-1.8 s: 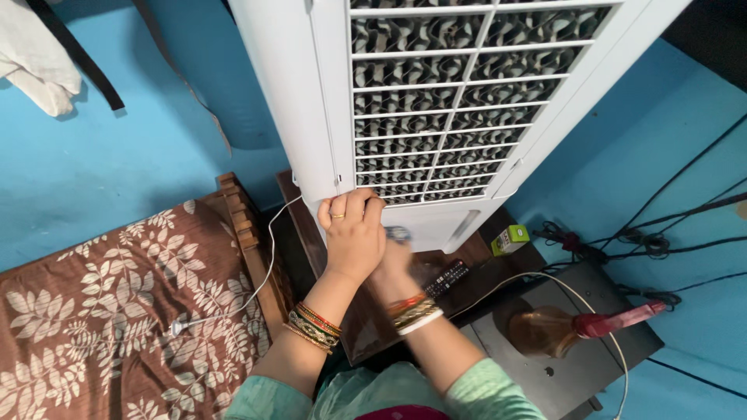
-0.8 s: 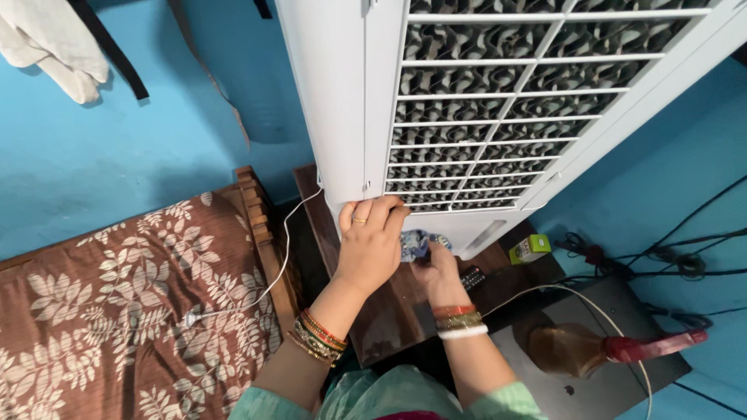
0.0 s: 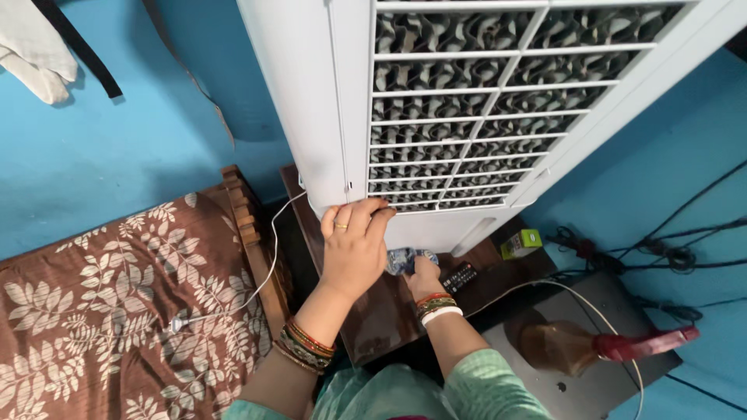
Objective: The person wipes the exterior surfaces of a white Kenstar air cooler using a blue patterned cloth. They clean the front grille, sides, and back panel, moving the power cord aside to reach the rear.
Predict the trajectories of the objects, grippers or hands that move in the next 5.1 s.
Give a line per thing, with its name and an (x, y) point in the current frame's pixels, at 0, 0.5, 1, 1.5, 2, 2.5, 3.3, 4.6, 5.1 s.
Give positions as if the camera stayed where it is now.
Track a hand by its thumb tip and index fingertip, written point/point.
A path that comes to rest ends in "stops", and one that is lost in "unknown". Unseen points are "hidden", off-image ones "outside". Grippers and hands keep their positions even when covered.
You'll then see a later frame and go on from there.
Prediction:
blue patterned cloth: (407, 260) (410, 236) (434, 288) outside (707, 311) (716, 304) (460, 280) (410, 234) (396, 254)
left hand: (378, 229)/(391, 212) (381, 235)/(392, 213) (403, 234)/(410, 210) (704, 371)/(712, 316) (688, 378)/(689, 341) (705, 384)/(674, 331) (387, 227)/(402, 207) (383, 238)/(400, 203) (376, 234)/(394, 199)
right hand: (417, 254)/(418, 249) (414, 229)/(419, 220) (462, 294)/(450, 275) outside outside/(740, 296) outside/(745, 301) (476, 281)/(469, 269) (410, 230)/(415, 218) (407, 238)/(403, 226)

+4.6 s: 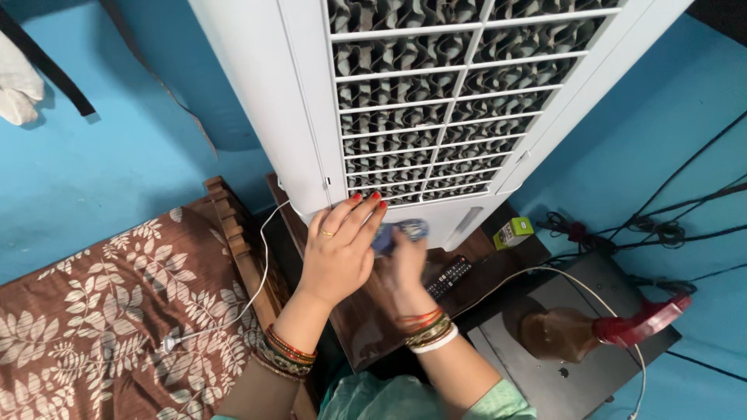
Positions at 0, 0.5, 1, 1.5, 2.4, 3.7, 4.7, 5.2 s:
blue patterned cloth: (397, 234) (386, 255) (396, 230) (388, 255) (375, 255) (356, 246) (438, 226) (421, 236)
left hand: (367, 243)/(381, 206) (360, 240)/(375, 202) (360, 240)/(372, 203) (349, 247)/(366, 217) (306, 244)/(341, 215) (337, 240)/(357, 213) (364, 225)/(370, 203) (370, 224)/(374, 207)
right hand: (396, 231)/(401, 218) (396, 239)/(390, 227) (405, 220)/(401, 204) (402, 238)/(400, 228) (374, 258)/(383, 250) (343, 246)/(337, 242) (457, 219)/(452, 211) (433, 220)/(433, 209)

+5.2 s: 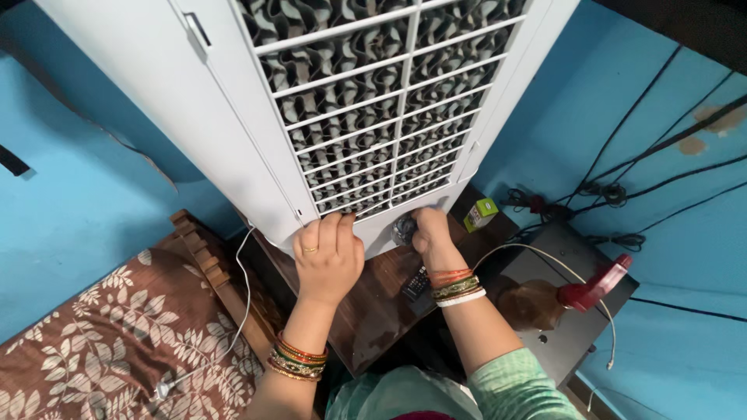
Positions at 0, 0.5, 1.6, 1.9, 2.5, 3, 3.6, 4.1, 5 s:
blue patterned cloth: (404, 230) hidden (403, 234) (401, 244) (398, 235) (411, 243) (415, 235) (418, 227) (442, 208)
left hand: (349, 232)/(350, 215) (349, 231)/(348, 214) (349, 231)/(349, 216) (352, 232)/(350, 215) (360, 221)/(361, 211) (403, 204)/(401, 195) (401, 198)/(401, 195) (400, 202)/(398, 194) (402, 205)/(403, 197)
right hand: (413, 211)/(411, 201) (365, 253)/(356, 246) (412, 219)/(409, 208) (413, 227)/(407, 220) (404, 234)/(406, 220) (406, 224)/(406, 213) (370, 228)/(364, 211) (418, 225)/(418, 210) (483, 175)/(450, 166)

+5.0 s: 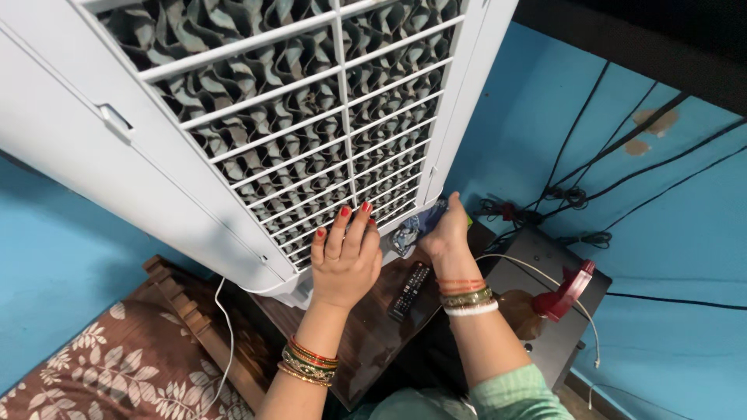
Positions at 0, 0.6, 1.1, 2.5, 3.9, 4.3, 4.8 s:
blue patterned cloth: (417, 229) hidden hidden (240, 239) hidden outside (484, 77)
left hand: (372, 233)/(372, 225) (370, 234)/(370, 225) (365, 227)/(367, 223) (201, 306)/(162, 281) (279, 108)/(219, 12) (268, 104)/(253, 35) (284, 109)/(248, 33)
right hand: (452, 193)/(419, 187) (404, 239)/(394, 231) (354, 261)/(345, 251) (246, 285)/(226, 260) unknown

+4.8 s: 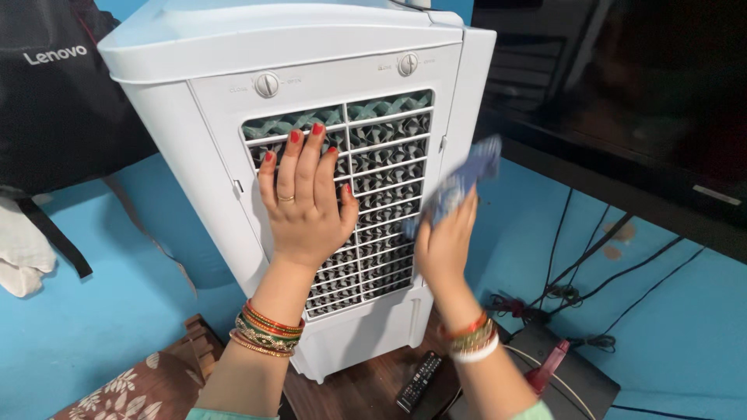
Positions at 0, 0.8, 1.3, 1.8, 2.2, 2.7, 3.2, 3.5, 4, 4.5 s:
blue patterned cloth: (458, 184) (310, 346) (402, 313) (399, 291) (385, 292) (335, 306) (398, 303) (421, 193) (398, 296) (402, 242)
white air cooler: (333, 187) (333, 187) (333, 187) (333, 187) (335, 202) (296, 202) (292, 197) stops
left hand: (339, 185)/(331, 152) (332, 184)/(330, 150) (331, 187)/(331, 153) (365, 306)/(362, 269) (347, 311)/(345, 282) (305, 313)/(297, 281) (351, 297)/(297, 270) (358, 295)/(303, 265) (355, 294)/(315, 264) (354, 293)/(314, 264)
right hand: (429, 217)/(460, 189) (323, 372)/(310, 343) (401, 340)/(404, 302) (399, 320)/(400, 289) (387, 317)/(388, 295) (342, 321)/(341, 313) (402, 292)/(415, 274) (410, 218)/(440, 187) (389, 325)/(400, 295) (378, 268)/(402, 243)

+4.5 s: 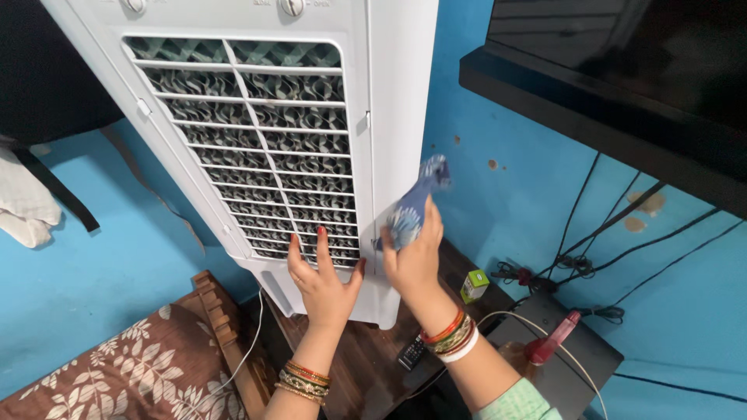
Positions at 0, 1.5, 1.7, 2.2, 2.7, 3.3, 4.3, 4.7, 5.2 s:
blue patterned cloth: (414, 208) (408, 230) (413, 253) (426, 178) (414, 258) (394, 293) (387, 327) (406, 284) (396, 322)
left hand: (362, 260)/(319, 231) (351, 260)/(320, 236) (349, 260)/(320, 236) (346, 264)/(324, 239) (339, 259)/(325, 234) (333, 265)/(324, 238) (358, 262)/(324, 240) (351, 259)/(323, 241) (350, 260)/(322, 243)
right hand: (388, 235)/(414, 208) (376, 250)/(418, 220) (381, 271)/(415, 241) (403, 184)/(421, 147) (396, 271)/(419, 247) (419, 278)/(406, 269) (392, 312)/(386, 299) (410, 280)/(418, 269) (407, 310)/(410, 299)

